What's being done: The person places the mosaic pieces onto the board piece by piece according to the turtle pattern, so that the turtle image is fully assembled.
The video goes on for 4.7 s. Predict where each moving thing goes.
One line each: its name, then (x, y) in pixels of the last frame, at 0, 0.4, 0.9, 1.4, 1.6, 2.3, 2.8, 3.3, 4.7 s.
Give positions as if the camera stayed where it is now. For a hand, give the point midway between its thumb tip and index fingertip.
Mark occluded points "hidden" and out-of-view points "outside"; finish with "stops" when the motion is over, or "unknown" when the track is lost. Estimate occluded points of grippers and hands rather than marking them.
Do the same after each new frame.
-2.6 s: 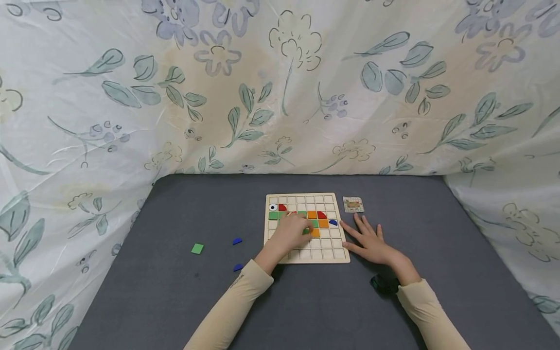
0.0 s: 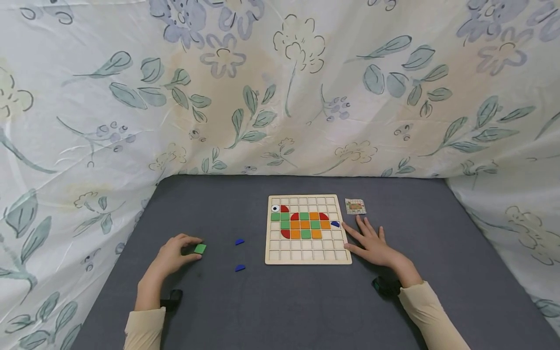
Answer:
green square tile: (200, 249) (201, 250) (216, 247) (238, 240) (248, 239) (277, 236) (298, 232) (316, 231) (327, 233)
left hand: (202, 250) (201, 253) (215, 249) (238, 244) (248, 242) (277, 239) (299, 234) (317, 233) (330, 235)

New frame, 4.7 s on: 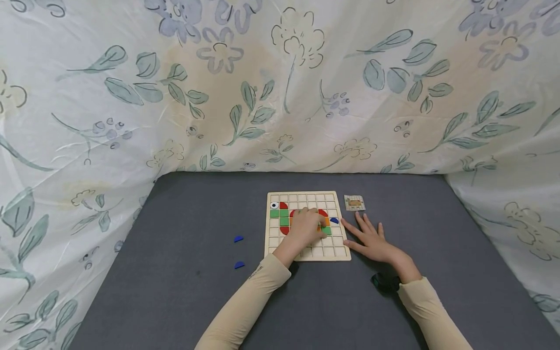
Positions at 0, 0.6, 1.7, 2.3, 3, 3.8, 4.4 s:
blue semicircle tile: (238, 238) (238, 238) hidden (239, 238) (242, 238) (265, 240) (286, 243)
left hand: (329, 232) (315, 229) (254, 230) (239, 240) (242, 241) (266, 242) (285, 245)

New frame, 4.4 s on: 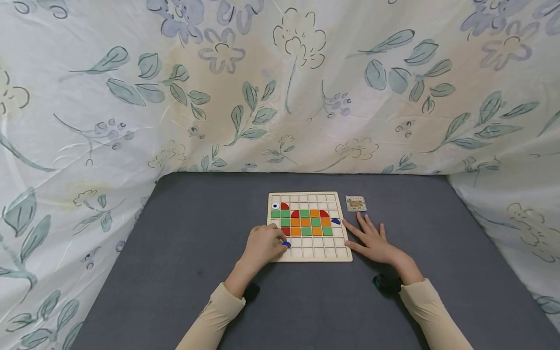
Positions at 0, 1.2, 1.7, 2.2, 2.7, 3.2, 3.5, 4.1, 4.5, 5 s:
blue semicircle tile: (240, 265) (240, 265) (240, 265) (240, 265) (240, 265) (240, 265) (241, 264) (242, 263) (246, 260) (265, 252)
left hand: (286, 245) (298, 245) (295, 242) (296, 244) (286, 244) (264, 250) (252, 258) (242, 266) (247, 263) (266, 255)

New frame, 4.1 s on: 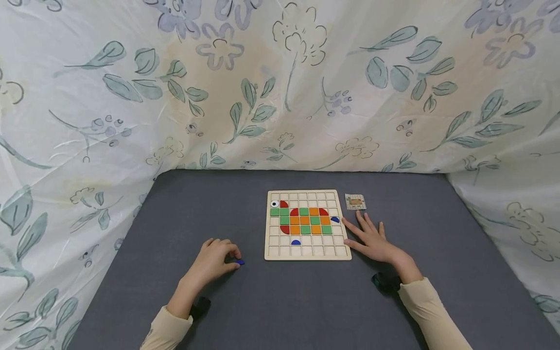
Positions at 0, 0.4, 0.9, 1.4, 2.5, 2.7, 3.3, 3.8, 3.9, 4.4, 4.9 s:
blue semicircle tile: (241, 262) (245, 259) (264, 250) (285, 246) (318, 242) stops
left hand: (241, 265) (246, 262) (265, 254) (286, 249) (320, 244) stops

